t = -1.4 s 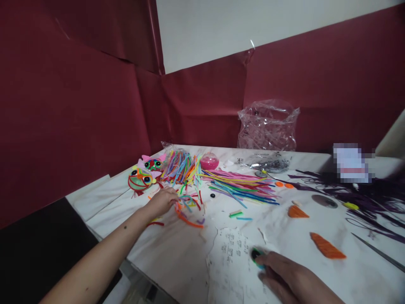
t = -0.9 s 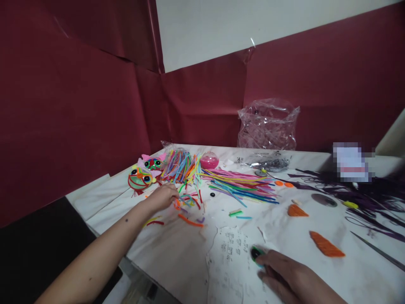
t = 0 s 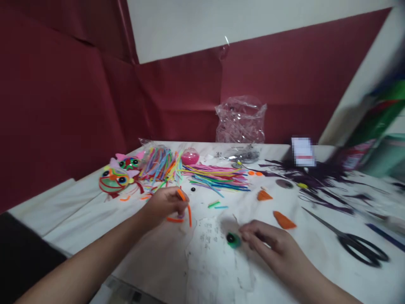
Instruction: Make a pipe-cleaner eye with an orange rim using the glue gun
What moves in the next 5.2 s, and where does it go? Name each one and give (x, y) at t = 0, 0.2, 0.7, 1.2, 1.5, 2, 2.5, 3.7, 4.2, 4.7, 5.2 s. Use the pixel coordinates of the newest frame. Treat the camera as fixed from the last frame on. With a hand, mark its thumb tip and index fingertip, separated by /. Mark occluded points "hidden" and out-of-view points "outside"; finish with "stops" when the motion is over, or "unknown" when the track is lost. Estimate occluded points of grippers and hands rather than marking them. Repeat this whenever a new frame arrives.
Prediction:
orange pipe cleaner piece: (187, 203) (236, 240) (236, 231) stops
left hand: (187, 203)/(183, 205) (230, 237)/(231, 241) (220, 229)/(225, 232) (227, 237)/(224, 235) (229, 242)/(224, 236) (225, 240)/(223, 235) (225, 241)/(224, 236) (228, 240)/(228, 240) (228, 242)/(229, 240) (217, 243)/(230, 240) (217, 236)/(231, 242)
right hand: (242, 233)/(239, 242) (237, 234)/(237, 236) (250, 233)/(241, 238) (249, 234)/(240, 238) (252, 239)/(241, 240) (251, 243)/(238, 243) (247, 235)/(236, 236) (249, 239)/(243, 243) (248, 236)/(243, 241) (250, 242)/(241, 245) (257, 242)/(239, 244)

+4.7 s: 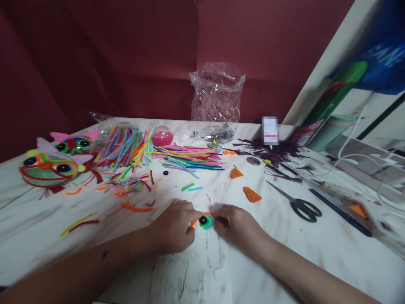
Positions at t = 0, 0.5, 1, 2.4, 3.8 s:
orange pipe cleaner piece: (206, 214) (208, 213) (208, 214) (210, 214) (214, 217)
left hand: (188, 228)/(202, 223) (189, 222)/(203, 225) (194, 220)/(200, 226) (196, 220)/(205, 220) (192, 213)/(203, 212)

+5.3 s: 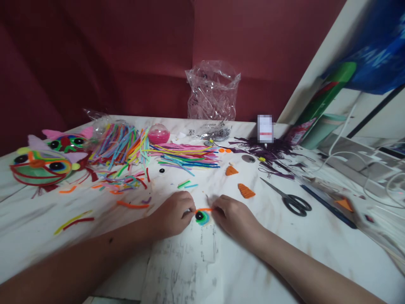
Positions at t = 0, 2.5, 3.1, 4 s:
orange pipe cleaner piece: (206, 209) (214, 194) stops
white glue gun with orange trigger: (330, 192) (366, 206) (239, 193) (225, 199)
left hand: (190, 212)/(194, 216) (197, 260)/(202, 256) (201, 265)/(203, 255) (204, 257)/(207, 247)
right hand: (217, 209)/(215, 215) (354, 192)/(343, 200) (243, 208)/(257, 231) (233, 214)/(238, 222)

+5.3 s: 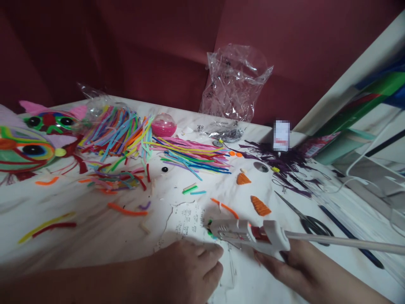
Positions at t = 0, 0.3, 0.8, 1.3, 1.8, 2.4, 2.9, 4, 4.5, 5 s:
white glue gun with orange trigger: (252, 234) (252, 234) (251, 234) (251, 235) (250, 233) (257, 229) (262, 217) (258, 224) stops
left hand: (216, 300)/(220, 278) outside/(220, 277) outside/(218, 276) outside/(219, 277) outside/(219, 278) outside/(216, 280) (215, 298)/(222, 274) (214, 298)/(222, 272) (216, 302)/(223, 273) (217, 302)/(223, 273)
right hand: (260, 255)/(255, 259) (257, 255)/(255, 259) (256, 255)/(247, 249) (259, 255)/(255, 257) (258, 254)/(255, 259) (261, 252)/(262, 250) (265, 236)/(275, 252) (267, 243)/(279, 257) stops

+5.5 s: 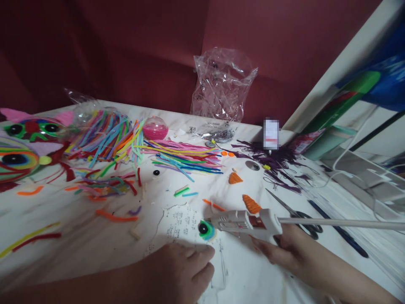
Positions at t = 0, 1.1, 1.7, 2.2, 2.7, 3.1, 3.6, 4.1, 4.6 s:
white glue gun with orange trigger: (248, 223) (263, 230) (265, 234) (270, 245) (269, 247) (270, 247) (269, 246) (268, 243) (267, 241)
left hand: (206, 303)/(215, 274) outside/(212, 277) outside/(215, 274) (198, 302)/(214, 273) (198, 301)/(212, 273) (196, 300)/(212, 272) (196, 303)/(214, 272) stops
right hand: (254, 241)/(270, 253) (268, 250)/(282, 266) (272, 254)/(276, 267) (279, 269)/(289, 285) (279, 269)/(276, 277) (280, 271)/(274, 275) (279, 269)/(283, 283) (278, 265)/(286, 283) (279, 264)/(287, 281)

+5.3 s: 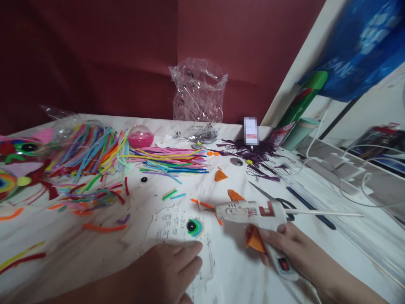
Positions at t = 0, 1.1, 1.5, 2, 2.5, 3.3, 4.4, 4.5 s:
orange pipe cleaner piece: (207, 205) (207, 205) (201, 196) (188, 219) (189, 216) (192, 216) (195, 216) (196, 216)
white glue gun with orange trigger: (256, 214) (268, 210) (272, 209) stops
left hand: (185, 303)/(202, 268) (189, 300)/(198, 269) (187, 300)/(184, 280) (182, 282)/(175, 270) (180, 281)/(180, 248) (185, 288)/(182, 252) stops

